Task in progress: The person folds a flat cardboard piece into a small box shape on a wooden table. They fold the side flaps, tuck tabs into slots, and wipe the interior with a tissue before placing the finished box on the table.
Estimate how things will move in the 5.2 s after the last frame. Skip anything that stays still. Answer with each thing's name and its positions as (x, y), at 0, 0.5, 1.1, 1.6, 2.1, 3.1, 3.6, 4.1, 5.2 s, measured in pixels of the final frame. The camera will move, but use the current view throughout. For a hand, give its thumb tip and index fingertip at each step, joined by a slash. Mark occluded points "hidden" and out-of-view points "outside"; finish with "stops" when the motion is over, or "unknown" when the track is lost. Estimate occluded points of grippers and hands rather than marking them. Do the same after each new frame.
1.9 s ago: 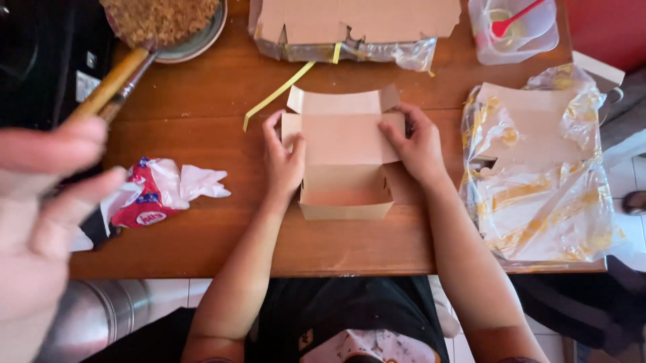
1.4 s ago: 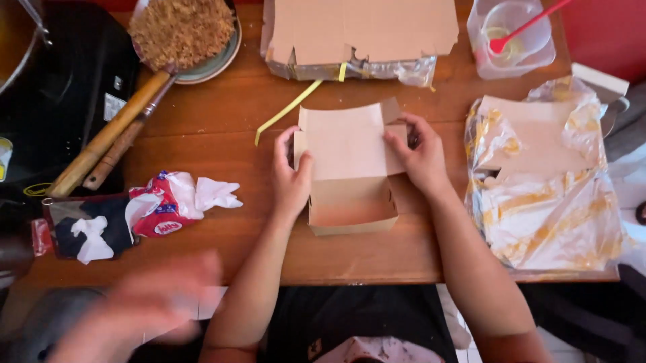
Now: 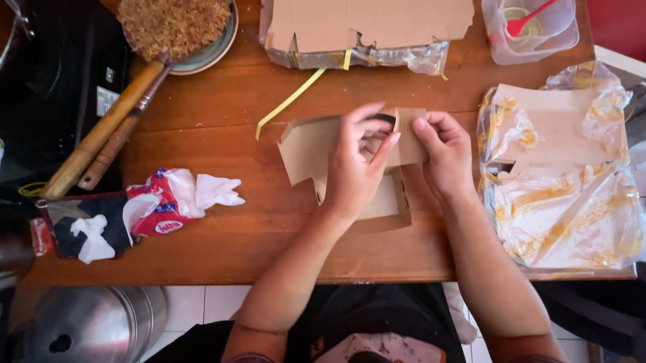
folded brown cardboard box: (353, 166) (348, 169) (350, 167) (347, 167) (344, 166) (342, 160) (368, 139) (374, 154) (375, 171)
left hand: (395, 134)/(383, 106) (398, 144)/(391, 132) (395, 148)/(395, 136) (395, 151)/(392, 144) (390, 149)/(393, 142) (385, 146)/(382, 142) (407, 158)/(412, 137) (342, 159)/(344, 146) (335, 152)/(320, 147)
right hand: (421, 119)/(421, 120) (406, 135)/(405, 136) (407, 134)/(411, 135) (401, 142)/(405, 136) (403, 141)/(412, 135) (388, 143)/(401, 139) (424, 129)/(435, 136) (422, 127)/(436, 136) (436, 132)/(437, 143)

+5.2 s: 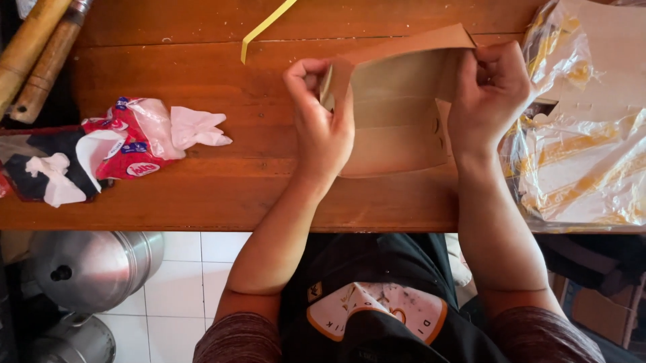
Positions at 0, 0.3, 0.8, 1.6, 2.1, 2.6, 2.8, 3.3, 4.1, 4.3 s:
folded brown cardboard box: (394, 106) (382, 105) (395, 94) (403, 89) (401, 95) (406, 95) (406, 94) (409, 91) (402, 101) (406, 103)
left hand: (347, 79)/(327, 70) (324, 71)/(313, 65) (342, 77)/(333, 64) (342, 72)/(343, 63) (351, 73)/(349, 64) (361, 74)/(354, 61) (354, 70)/(346, 59) (364, 79)/(361, 71) (354, 80)/(343, 42) (358, 80)/(354, 40)
right hand: (475, 57)/(474, 71) (445, 46)/(467, 48) (347, 77)/(363, 67) (361, 80)/(363, 73) (363, 78)/(370, 73) (366, 74)/(372, 68) (366, 75)/(373, 66) (379, 75)/(378, 80) (370, 83)/(370, 81) (363, 87)/(366, 81)

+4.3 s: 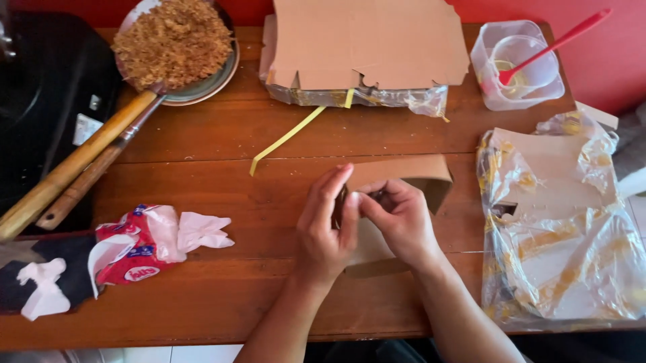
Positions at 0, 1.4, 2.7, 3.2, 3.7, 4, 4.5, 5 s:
folded brown cardboard box: (394, 210) (372, 238) (369, 238) (370, 235) (360, 249) (381, 274) (352, 247) (284, 260)
left hand: (353, 193)/(348, 165) (328, 182)/(317, 174) (333, 211)/(341, 181) (332, 206)/(334, 173) (335, 235)/(329, 213) (318, 274)/(330, 249) (308, 255)/(311, 229) (258, 291)/(242, 283)
right hand: (355, 197)/(358, 192) (414, 190)/(409, 174) (394, 214)/(385, 187) (378, 202)/(374, 170) (412, 227)/(405, 213) (427, 261)/(404, 254) (390, 235)/(394, 231) (324, 229)/(322, 213)

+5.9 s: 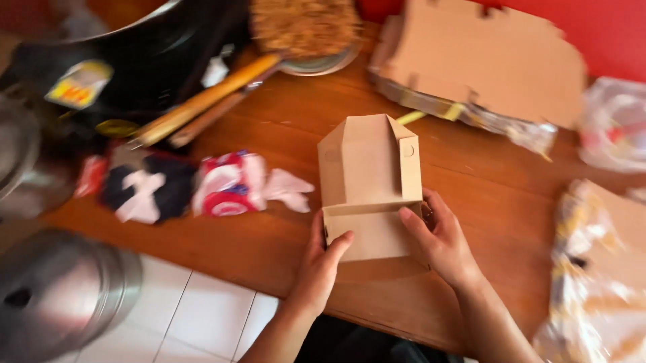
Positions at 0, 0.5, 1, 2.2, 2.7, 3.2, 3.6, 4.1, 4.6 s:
folded brown cardboard box: (373, 200) (509, 152) (520, 147) stops
flat die-cut cardboard sheet: (485, 63) (485, 63) (485, 63) (485, 63) (494, 44) (492, 49) (519, 23) (504, 63) (489, 67)
left hand: (361, 229)/(327, 201) (474, 166)/(452, 154) (479, 170)/(461, 139) (542, 220)/(530, 224) (430, 97)/(434, 87) (431, 94)/(438, 86) (454, 30)/(452, 42) (450, 112)/(447, 103) (443, 112)/(444, 102)
right hand: (405, 215)/(407, 194) (549, 189)/(556, 182) (541, 183)/(565, 172) (534, 239)/(539, 223) (452, 106)/(449, 95) (455, 101)/(450, 99) (495, 49)/(489, 33) (515, 102)/(515, 76) (546, 109)/(541, 111)

